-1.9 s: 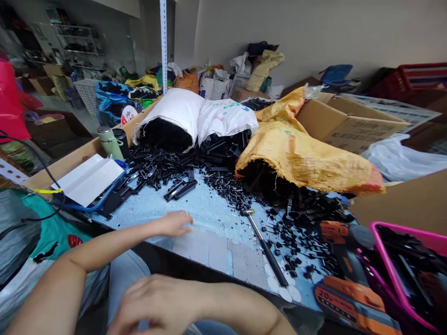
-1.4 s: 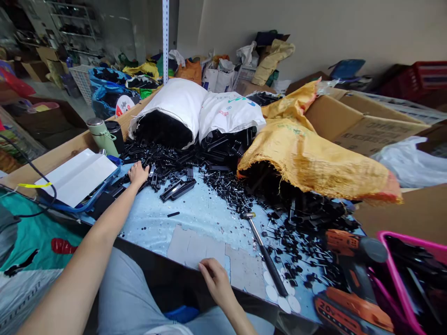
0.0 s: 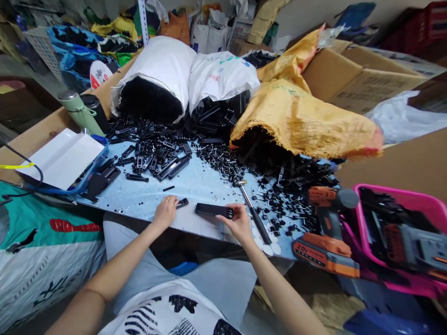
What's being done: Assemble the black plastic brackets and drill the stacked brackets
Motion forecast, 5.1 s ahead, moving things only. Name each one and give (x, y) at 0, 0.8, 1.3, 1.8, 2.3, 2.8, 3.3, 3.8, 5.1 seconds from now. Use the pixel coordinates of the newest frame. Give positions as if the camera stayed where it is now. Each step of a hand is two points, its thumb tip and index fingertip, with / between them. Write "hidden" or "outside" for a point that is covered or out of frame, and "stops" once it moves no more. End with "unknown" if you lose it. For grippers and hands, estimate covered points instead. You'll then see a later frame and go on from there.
short black plastic bracket piece: (182, 203) (196, 206) (198, 204) (186, 207) hidden hidden hidden hidden (183, 225)
black plastic channel bracket: (214, 211) (207, 221) (205, 208) (201, 215) (203, 214) (188, 213) (187, 217) (186, 216) (196, 218)
long black plastic bracket arm: hidden hidden hidden hidden hidden (217, 232) (221, 235) (221, 230) (226, 240)
left hand: (178, 203)/(179, 199) (194, 209)/(196, 200) (195, 210)/(198, 196) (188, 210)/(190, 196) (199, 216)/(209, 216) (200, 218)/(204, 211) (206, 237)/(204, 217) (203, 230)/(202, 217) (184, 189)/(182, 189)
right hand: (219, 214)/(227, 207) (207, 206)/(201, 195) (201, 211)/(200, 192) (209, 194)/(207, 180) (253, 153)/(250, 157) (216, 234)/(219, 228) (214, 234)/(218, 229) (214, 229)/(218, 224) (249, 180)/(249, 178)

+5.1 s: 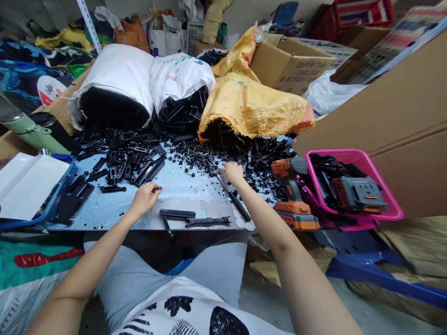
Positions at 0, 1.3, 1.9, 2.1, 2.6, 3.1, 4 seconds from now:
long black plastic bracket arm: (208, 221) (208, 221) (208, 221) (208, 221) (208, 221) (199, 225) (209, 219)
left hand: (161, 190)/(159, 189) (153, 210)/(156, 211) (161, 210)/(162, 211) (162, 212)/(161, 207) (168, 226)/(165, 228) (175, 225)/(174, 220) (181, 211)/(173, 216)
right hand: (222, 168)/(222, 166) (191, 179)/(191, 175) (195, 214)/(193, 213) (194, 217)/(192, 216) (163, 222)/(158, 210) (181, 228)/(178, 213) (188, 229)/(189, 212)

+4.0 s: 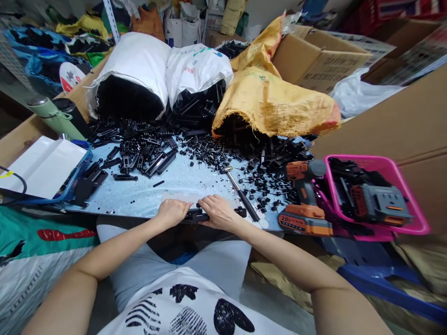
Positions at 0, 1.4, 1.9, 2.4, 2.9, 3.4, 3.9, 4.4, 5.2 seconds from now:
black plastic channel bracket: (192, 211) (181, 194) (184, 193) (197, 250) (203, 211) hidden hidden hidden hidden
long black plastic bracket arm: (222, 213) (207, 194) (206, 193) (226, 264) (218, 210) hidden hidden hidden hidden
short black plastic bracket piece: hidden hidden hidden hidden hidden hidden (128, 148) (186, 197) (188, 192)
black plastic channel bracket: hidden hidden hidden hidden hidden hidden (187, 141) (191, 208) (198, 195)
left hand: (191, 204)/(182, 208) (183, 200)/(189, 191) (188, 194)/(182, 192) (191, 246)/(191, 240) (208, 222)/(208, 198) (164, 154)/(157, 149) (138, 151)/(134, 151) (189, 200)/(182, 196) (185, 196)/(188, 187)
right hand: (197, 222)/(199, 206) (239, 193)/(236, 195) (238, 194)/(240, 188) (239, 252)/(229, 251) (201, 183)/(198, 179) (192, 137)/(191, 132) (185, 145)/(184, 139) (194, 214)/(189, 202) (192, 199)/(189, 184)

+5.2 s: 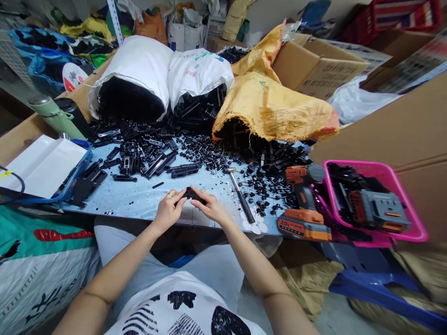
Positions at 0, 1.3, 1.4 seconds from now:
short black plastic bracket piece: (187, 194) (193, 182) (183, 185)
long black plastic bracket arm: hidden (220, 186) (207, 193)
left hand: (185, 198)/(188, 189) (189, 187)/(191, 181) (190, 185)/(190, 182)
right hand: (191, 202)/(188, 186) (234, 187)/(240, 183) (217, 200)/(219, 195)

